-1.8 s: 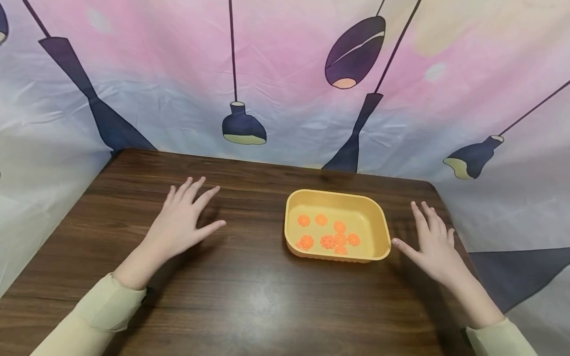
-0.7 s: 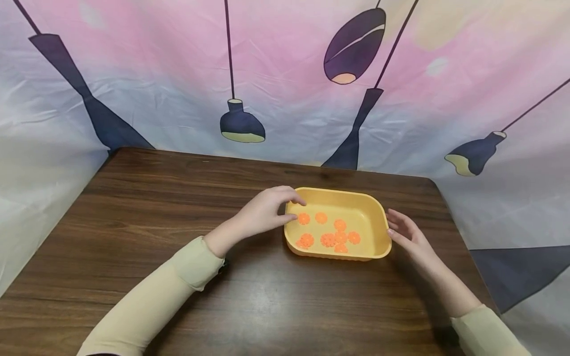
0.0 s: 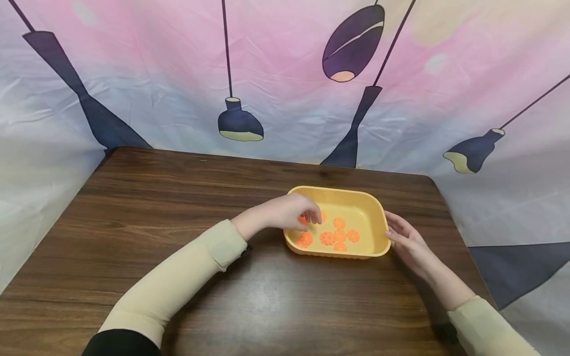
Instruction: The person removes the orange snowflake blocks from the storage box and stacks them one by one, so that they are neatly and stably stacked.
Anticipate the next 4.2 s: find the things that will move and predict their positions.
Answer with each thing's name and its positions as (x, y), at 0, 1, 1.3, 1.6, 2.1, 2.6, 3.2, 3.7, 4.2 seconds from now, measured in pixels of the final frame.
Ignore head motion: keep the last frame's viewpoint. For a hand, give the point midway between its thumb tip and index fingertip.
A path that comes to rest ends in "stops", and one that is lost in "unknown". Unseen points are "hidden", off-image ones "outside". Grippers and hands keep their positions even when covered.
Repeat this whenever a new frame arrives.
orange snowflake block: (306, 238) (307, 239) (306, 239) (307, 239) (311, 226) (291, 211) (264, 216) (256, 222) (255, 226)
left hand: (307, 228) (299, 239) (299, 238) (300, 235) (307, 224) (286, 207) (257, 212) (247, 218) (246, 219)

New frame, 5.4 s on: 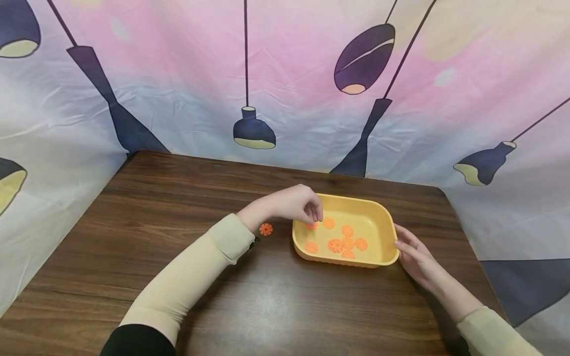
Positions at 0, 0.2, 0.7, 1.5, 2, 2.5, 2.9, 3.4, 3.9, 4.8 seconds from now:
orange snowflake block: (312, 247) (312, 247) (312, 247) (312, 247) (314, 247) (320, 237) (301, 221) (275, 224) (266, 226) (266, 228)
left hand: (310, 223) (311, 231) (309, 242) (304, 246) (307, 243) (314, 233) (295, 216) (268, 219) (258, 221) (258, 220)

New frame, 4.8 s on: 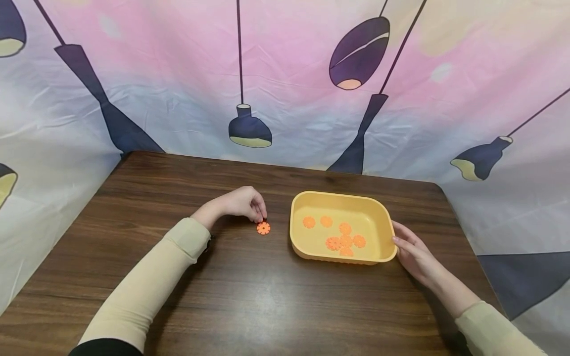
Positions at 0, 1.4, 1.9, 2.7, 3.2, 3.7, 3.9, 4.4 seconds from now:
left hand: (255, 219) (308, 210) (310, 216) (307, 221) stops

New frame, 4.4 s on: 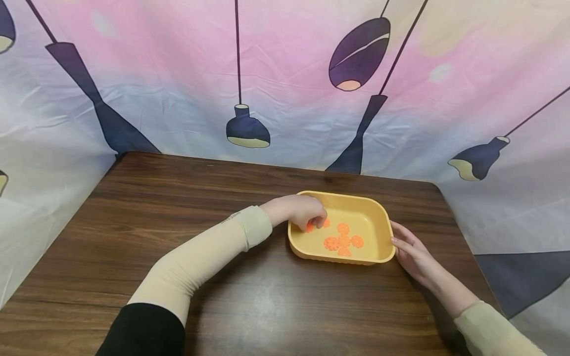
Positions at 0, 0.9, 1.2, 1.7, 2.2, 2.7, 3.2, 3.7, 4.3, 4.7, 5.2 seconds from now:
orange snowflake block: (308, 226) (315, 220) (312, 210) (291, 204) (267, 220) (263, 227) stops
left hand: (304, 226) (311, 221) (311, 210) (287, 201) (261, 216) (256, 223) (254, 224) (255, 223) (259, 219) (272, 209) (299, 208)

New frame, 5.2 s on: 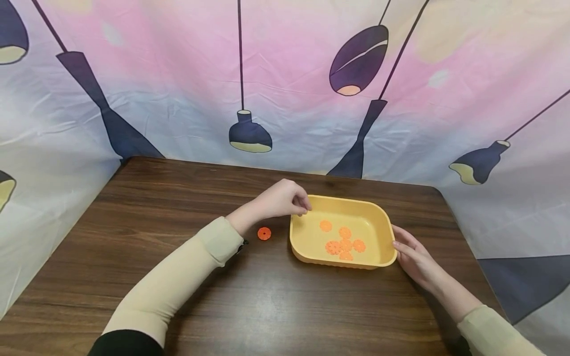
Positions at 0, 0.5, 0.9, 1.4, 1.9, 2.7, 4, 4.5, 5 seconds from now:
orange snowflake block: (326, 226) (326, 226) (326, 226) (326, 226) (327, 226) (326, 231) (326, 220) (304, 210) (279, 215)
left hand: (301, 211) (315, 217) (320, 219) (322, 221) (321, 227) (320, 232) (320, 216) (298, 206) (273, 210)

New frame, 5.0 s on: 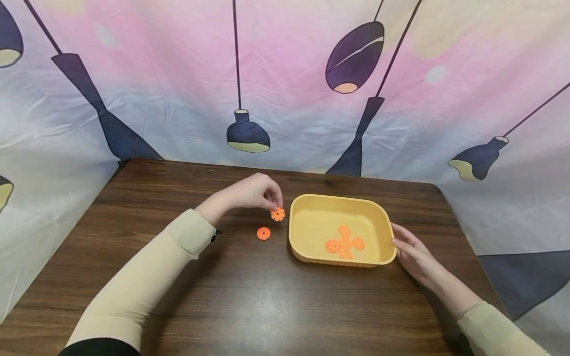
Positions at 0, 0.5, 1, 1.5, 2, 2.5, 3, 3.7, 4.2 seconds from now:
orange snowflake block: (278, 214) (265, 229) stops
left hand: (271, 209) (259, 224) (254, 226) (255, 226) (254, 226) (259, 215) (275, 206) (310, 217) (322, 230)

